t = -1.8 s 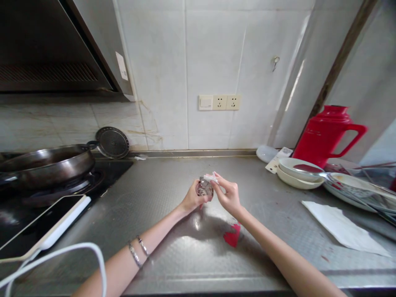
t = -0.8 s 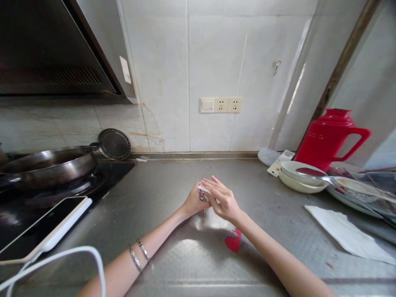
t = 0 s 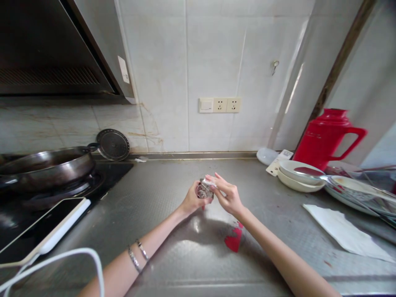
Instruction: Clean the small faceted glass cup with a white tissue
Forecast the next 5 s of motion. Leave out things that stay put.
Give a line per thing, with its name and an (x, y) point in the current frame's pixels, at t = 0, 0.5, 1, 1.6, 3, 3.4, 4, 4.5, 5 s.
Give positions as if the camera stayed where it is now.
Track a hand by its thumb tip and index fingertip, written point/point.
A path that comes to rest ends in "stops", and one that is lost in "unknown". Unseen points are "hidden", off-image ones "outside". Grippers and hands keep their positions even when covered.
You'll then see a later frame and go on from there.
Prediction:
small folded white tissue: (208, 183) (206, 185) (209, 185) (211, 176) (210, 174) (210, 179) (210, 179) (214, 177) (213, 177)
left hand: (212, 200)/(206, 188) (212, 198)/(205, 187) (212, 197)/(206, 186) (208, 190)/(205, 187) (211, 199)/(204, 178) (211, 199)/(207, 182) (212, 199)/(209, 186) (212, 197)/(209, 187) (214, 197)/(209, 187)
right hand: (213, 189)/(204, 181) (212, 193)/(203, 185) (214, 193)/(205, 185) (214, 182)/(208, 187) (211, 180)/(205, 177) (211, 186)/(205, 179) (213, 184)/(207, 182) stops

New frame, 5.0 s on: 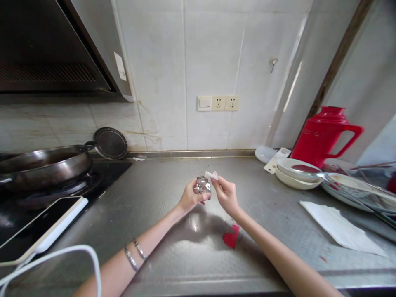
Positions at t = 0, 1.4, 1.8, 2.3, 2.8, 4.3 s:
small folded white tissue: (211, 175) (200, 187) (202, 185) (202, 186) (202, 187) (209, 178)
left hand: (212, 195)/(207, 185) (212, 203)/(211, 185) (213, 204)/(211, 187) (213, 205)/(213, 187) (212, 199)/(208, 186) (211, 195)/(208, 185)
right hand: (213, 181)/(208, 183) (207, 192)/(196, 187) (208, 190)/(197, 186) (209, 191)/(198, 187) (209, 193)/(198, 185) (213, 185)/(204, 178)

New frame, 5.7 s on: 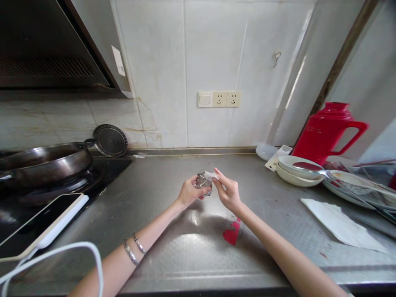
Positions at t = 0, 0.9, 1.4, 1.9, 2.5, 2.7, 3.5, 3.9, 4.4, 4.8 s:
small folded white tissue: (210, 175) (208, 179) (210, 177) (204, 183) (204, 184) (208, 177) (208, 170) (207, 172) (207, 174) (204, 178)
left hand: (212, 189)/(207, 180) (208, 184)/(209, 185) (213, 191)/(209, 184) (214, 197)/(212, 193) (213, 193)/(210, 186) (213, 191)/(209, 186) (208, 187)/(206, 176) (212, 197)/(202, 172) (214, 198)/(203, 175) (213, 198)/(203, 175)
right hand: (215, 181)/(206, 179) (213, 185)/(205, 176) (214, 182)/(205, 177) (213, 189)/(202, 182) (212, 190)/(201, 183) (212, 183)/(203, 179) (203, 189)/(203, 171) (201, 188)/(200, 173) (210, 179)/(204, 176) (209, 181)/(202, 176)

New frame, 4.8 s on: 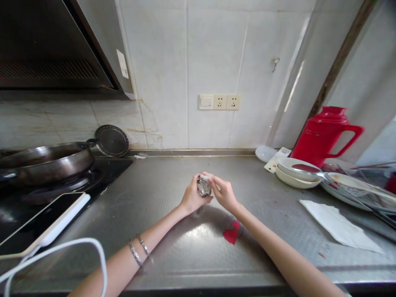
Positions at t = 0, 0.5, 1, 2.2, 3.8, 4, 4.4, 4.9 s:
small folded white tissue: (205, 178) (204, 181) (205, 180) (208, 176) (200, 180) (196, 186) (201, 180) (202, 183)
right hand: (210, 181)/(202, 177) (209, 184)/(200, 178) (209, 183)/(202, 180) (211, 180)/(205, 178) (207, 189)/(198, 184) (204, 193)/(195, 189) (209, 187)/(200, 180) (211, 191)/(201, 186)

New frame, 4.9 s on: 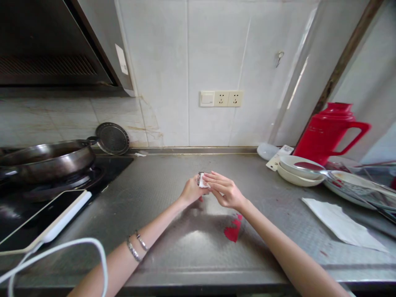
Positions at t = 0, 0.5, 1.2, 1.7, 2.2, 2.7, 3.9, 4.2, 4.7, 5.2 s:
small folded white tissue: (203, 181) (210, 173) (207, 169) (207, 169) (211, 169) (206, 175) (201, 180) (213, 170) (204, 178) (202, 185)
left hand: (212, 189)/(209, 181) (214, 189)/(209, 184) (213, 182)/(211, 180) (214, 196)/(204, 171) (214, 193)/(205, 177) (212, 193)/(204, 176) (212, 193)/(206, 176) (211, 194)/(204, 176) (218, 195)/(208, 180) unknown
right hand: (212, 188)/(202, 184) (213, 175)/(208, 178) (204, 192)/(203, 169) (204, 184)/(202, 173) (211, 173)/(207, 176) (211, 180)/(204, 181) (206, 187)/(199, 185) (217, 172)/(212, 177) (211, 184)/(202, 177) (209, 187)/(203, 190)

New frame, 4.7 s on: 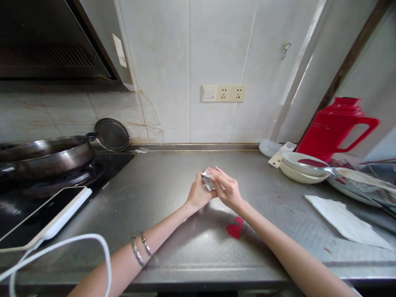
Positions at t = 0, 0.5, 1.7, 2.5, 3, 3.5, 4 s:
small faceted glass cup: (207, 181) hidden (201, 172) (203, 174) (205, 175) stops
small folded white tissue: (206, 175) (204, 182) (209, 176) (202, 179) (215, 165) (209, 166) (210, 168)
right hand: (214, 181)/(204, 174) (211, 184)/(205, 187) (216, 179)/(207, 174) (209, 184)/(200, 182) (220, 167)/(213, 167) (203, 190)/(206, 166) (204, 186)/(204, 169)

